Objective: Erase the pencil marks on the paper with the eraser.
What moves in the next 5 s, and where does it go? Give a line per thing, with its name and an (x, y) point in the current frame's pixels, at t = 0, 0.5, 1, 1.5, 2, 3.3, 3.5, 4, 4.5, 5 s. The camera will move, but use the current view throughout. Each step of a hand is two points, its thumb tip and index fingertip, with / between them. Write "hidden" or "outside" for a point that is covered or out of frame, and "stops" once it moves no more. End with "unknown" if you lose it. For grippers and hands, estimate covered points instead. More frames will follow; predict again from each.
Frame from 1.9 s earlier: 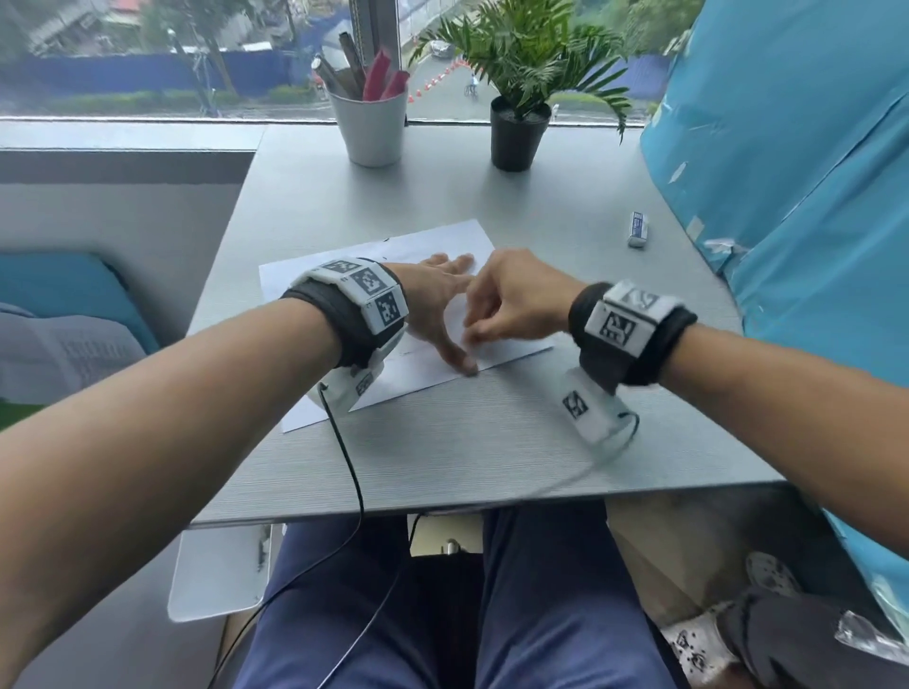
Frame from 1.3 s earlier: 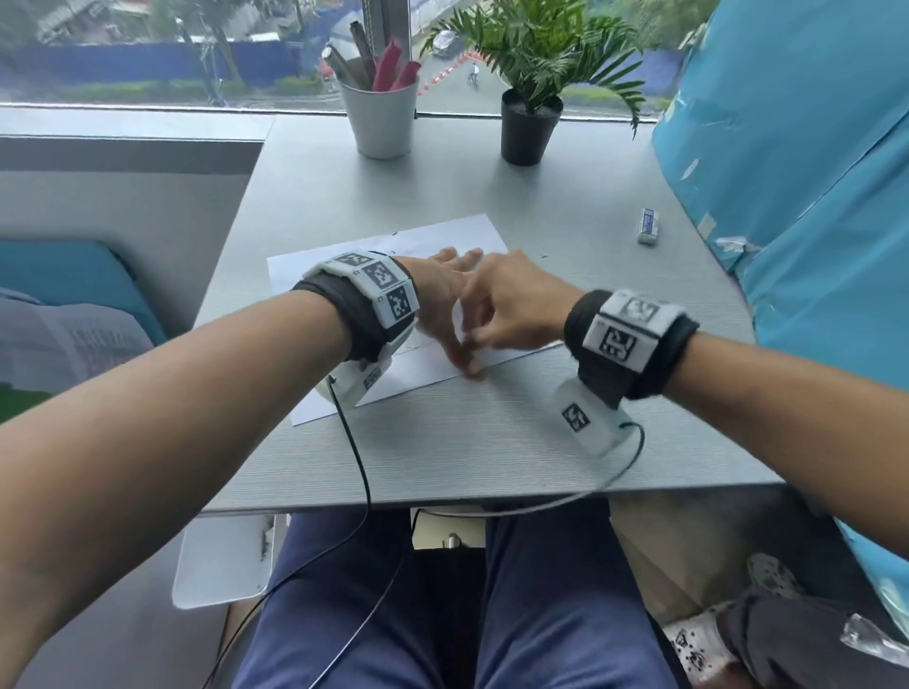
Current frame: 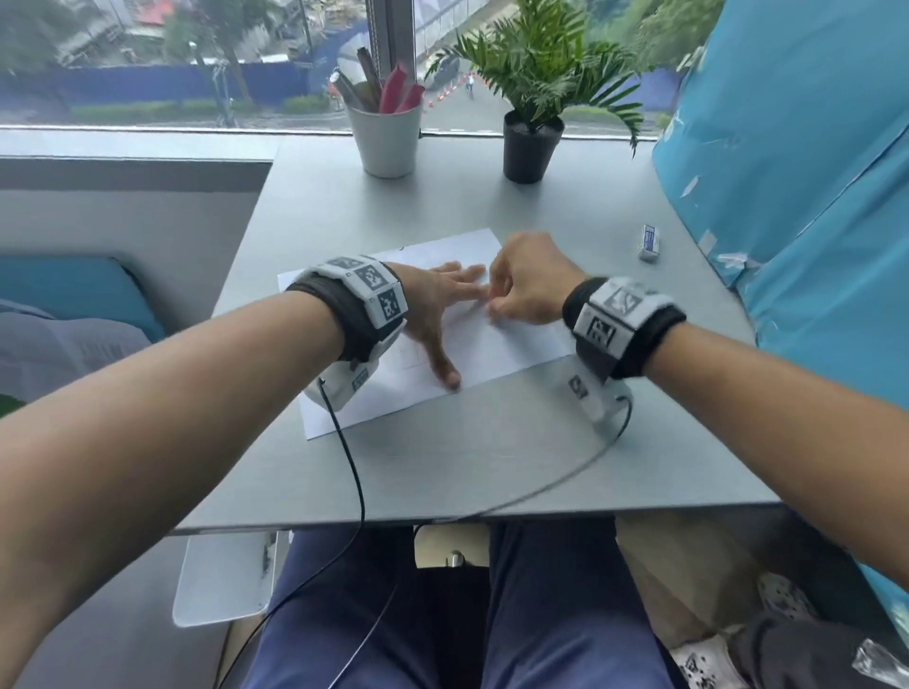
white sheet of paper: (425, 327) (424, 326) (426, 328) (427, 328) (432, 327) (442, 330) stops
small white eraser piece: hidden hidden hidden hidden (501, 289) (508, 304) (509, 307) (506, 305) stops
left hand: (458, 387)/(498, 287) (468, 389)/(501, 304) (466, 388)/(497, 281) (471, 390)/(501, 299) (458, 389)/(495, 281) (467, 398)/(495, 292) (470, 400)/(499, 287) (472, 401)/(494, 313) (470, 403)/(502, 285) (470, 408)/(497, 304)
right hand: (492, 308)/(497, 307) (468, 352)/(469, 355) (498, 309)/(503, 306) (479, 342)/(484, 342) (507, 288)/(510, 284) (481, 362)/(482, 363) (513, 308)/(518, 304) (471, 363)/(474, 363) (506, 297)/(510, 293) (468, 364)/(470, 362)

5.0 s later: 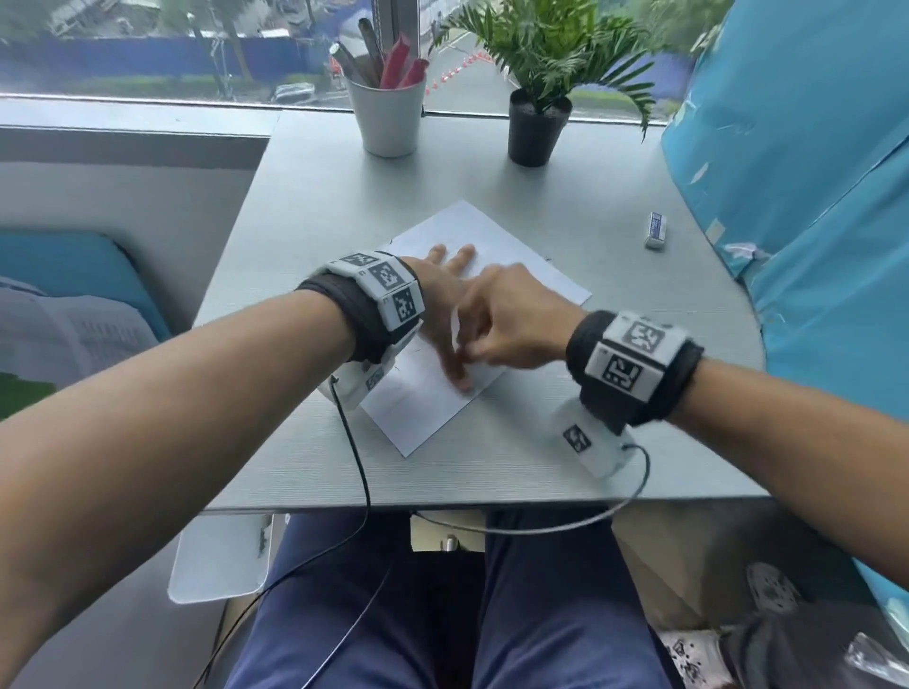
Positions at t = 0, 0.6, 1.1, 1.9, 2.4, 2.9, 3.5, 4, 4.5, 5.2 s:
white sheet of paper: (445, 317) (447, 313) (447, 312) (450, 310) (448, 296) (453, 294) (449, 291) (450, 292) (448, 295) (447, 299)
small white eraser piece: (503, 285) (501, 281) hidden hidden hidden hidden hidden (503, 300) (507, 308) (497, 344)
left hand: (469, 395)/(499, 289) (462, 395)/(491, 281) (461, 409)/(486, 294) (472, 408)/(495, 291) (457, 386)/(490, 279) (469, 388)/(494, 287) (482, 386)/(494, 279) (491, 384)/(496, 273) (506, 383)/(495, 277) (487, 385)/(500, 278)
right hand: (468, 349)/(470, 347) (504, 279)/(509, 273) (468, 352)/(472, 349) (494, 309)/(500, 307) (495, 313)/(499, 306) (478, 334)/(479, 328) (476, 354)/(481, 351) (507, 301)/(512, 297) (509, 307)/(513, 300) (501, 348)/(505, 341)

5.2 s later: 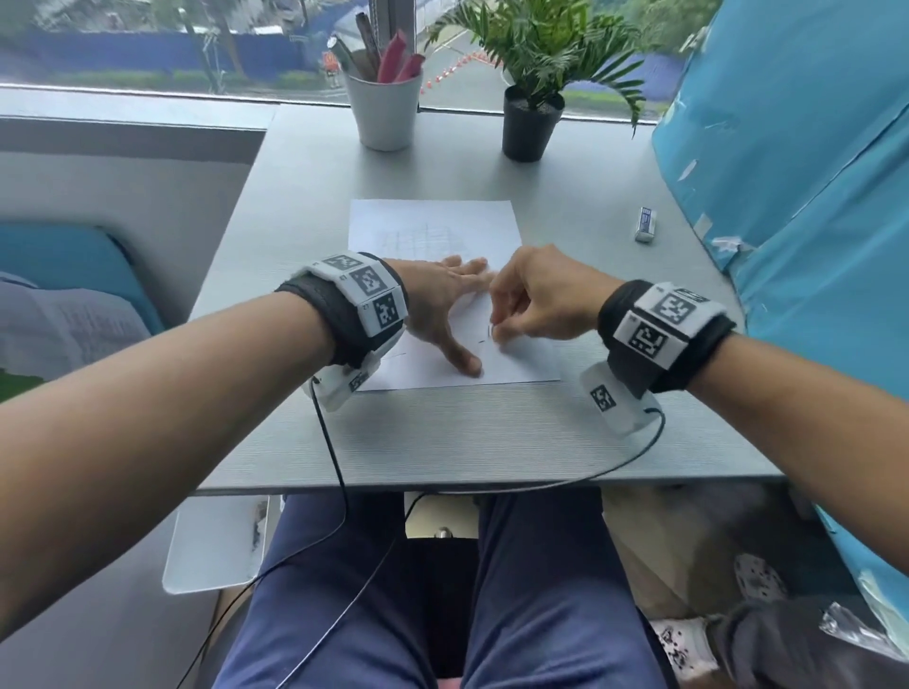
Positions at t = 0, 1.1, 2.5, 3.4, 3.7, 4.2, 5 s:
left hand: (481, 372)/(495, 269) (463, 363)/(492, 271) (467, 364)/(496, 272) (466, 370)/(489, 279) (466, 369)/(489, 262) (462, 372)/(488, 293) (434, 341)/(477, 254)
right hand: (496, 336)/(500, 329) (491, 327)/(494, 323) (488, 303)/(492, 298) (476, 317)/(477, 317) (494, 279)/(493, 280) (465, 338)/(467, 338) (507, 283)/(510, 279)

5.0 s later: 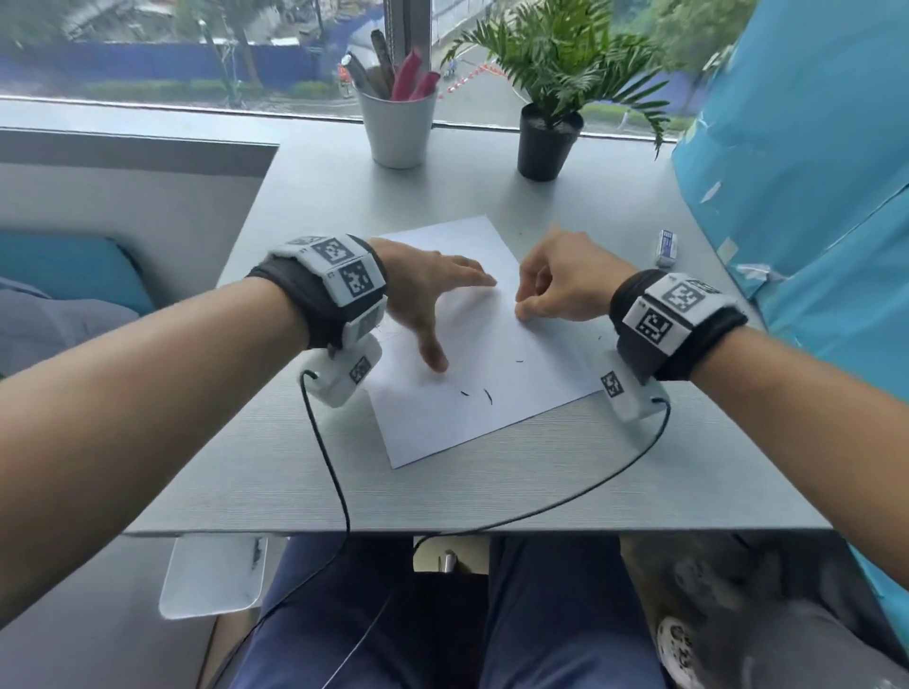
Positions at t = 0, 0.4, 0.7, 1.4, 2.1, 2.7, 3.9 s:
left hand: (445, 372)/(491, 278) (459, 362)/(490, 284) (460, 361)/(490, 280) (454, 359)/(488, 267) (455, 374)/(496, 270) (454, 380)/(493, 270) (454, 391)/(489, 279)
right hand: (522, 311)/(525, 306) (508, 296)/(513, 290) (480, 330)/(482, 330) (496, 336)/(498, 338) (507, 295)/(508, 295) (504, 295)/(507, 295) (482, 341)/(484, 338)

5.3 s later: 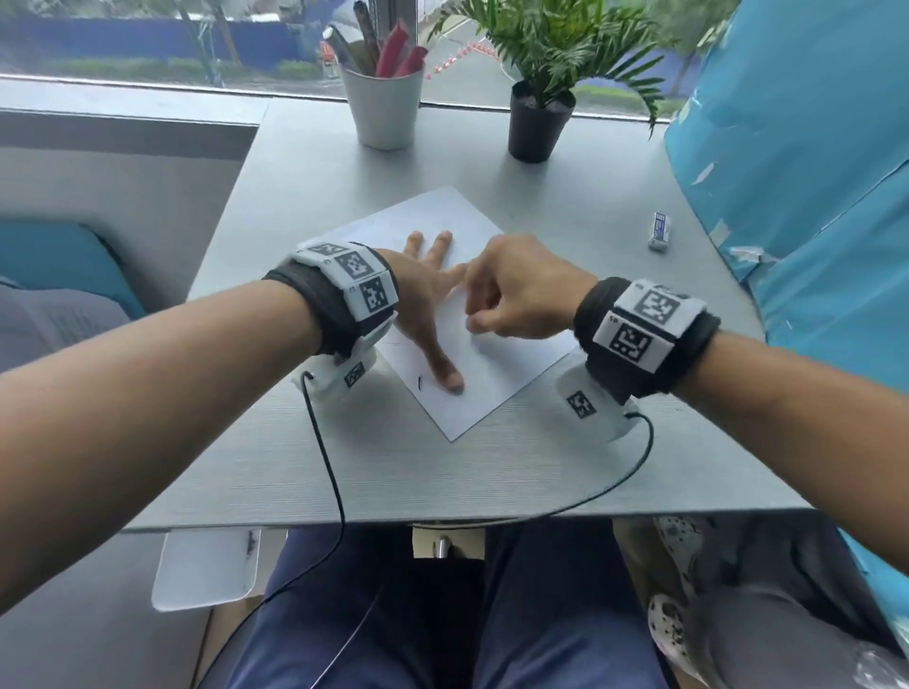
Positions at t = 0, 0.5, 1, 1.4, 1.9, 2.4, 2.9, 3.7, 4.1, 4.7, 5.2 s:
white sheet of paper: (446, 301) (424, 302) stops
left hand: (461, 392)/(480, 266) (432, 356)/(424, 276) (435, 382)/(458, 296) (438, 393)/(460, 285) (436, 388)/(457, 265) (436, 394)/(463, 291) (430, 395)/(462, 280) (429, 394)/(462, 268) (431, 394)/(460, 276) (427, 392)/(462, 263) (426, 392)/(461, 260)
right hand: (475, 326)/(479, 327) (474, 279)/(470, 280) (431, 343)/(429, 343) (430, 347)/(426, 347) (452, 301)/(455, 297) (446, 335)/(445, 332) (445, 334)/(451, 331) (462, 299)/(466, 298) (455, 324)/(456, 325) (471, 299)/(474, 297) (454, 369)/(455, 366)

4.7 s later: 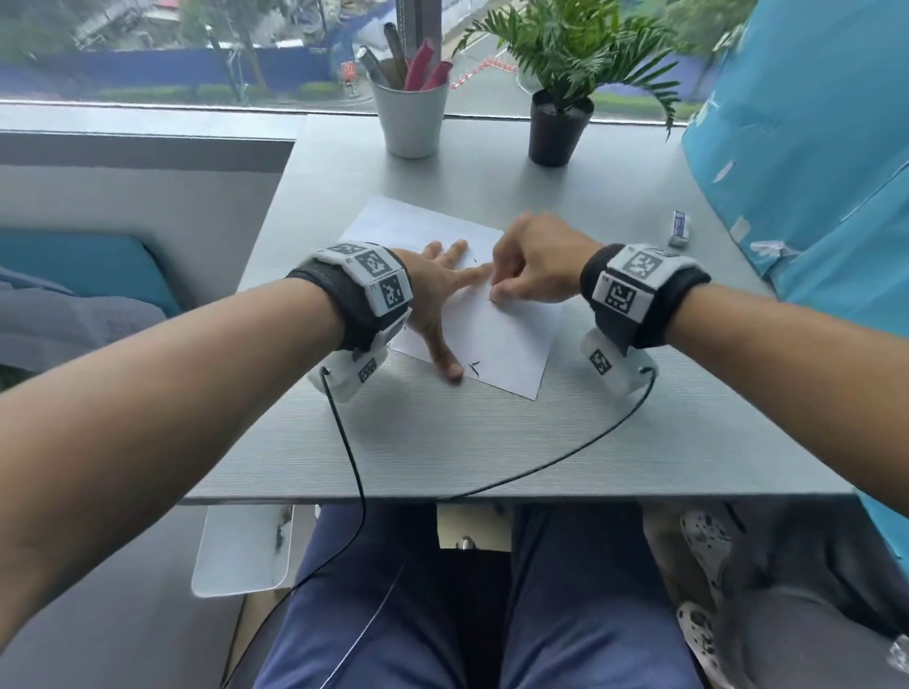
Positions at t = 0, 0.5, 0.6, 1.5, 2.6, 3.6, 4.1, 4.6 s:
left hand: (456, 381)/(487, 261) (455, 380)/(486, 258) (455, 380)/(488, 259) (458, 357)/(475, 259) (464, 369)/(499, 276) (465, 371)/(500, 278) (469, 371)/(491, 276) (469, 371)/(500, 270)
right hand: (496, 294)/(500, 292) (482, 359)/(483, 355) (488, 331)/(489, 327) (533, 291)/(532, 290) (513, 295)/(515, 290) (521, 289)/(521, 287) (484, 343)/(484, 341) (507, 289)/(510, 286)

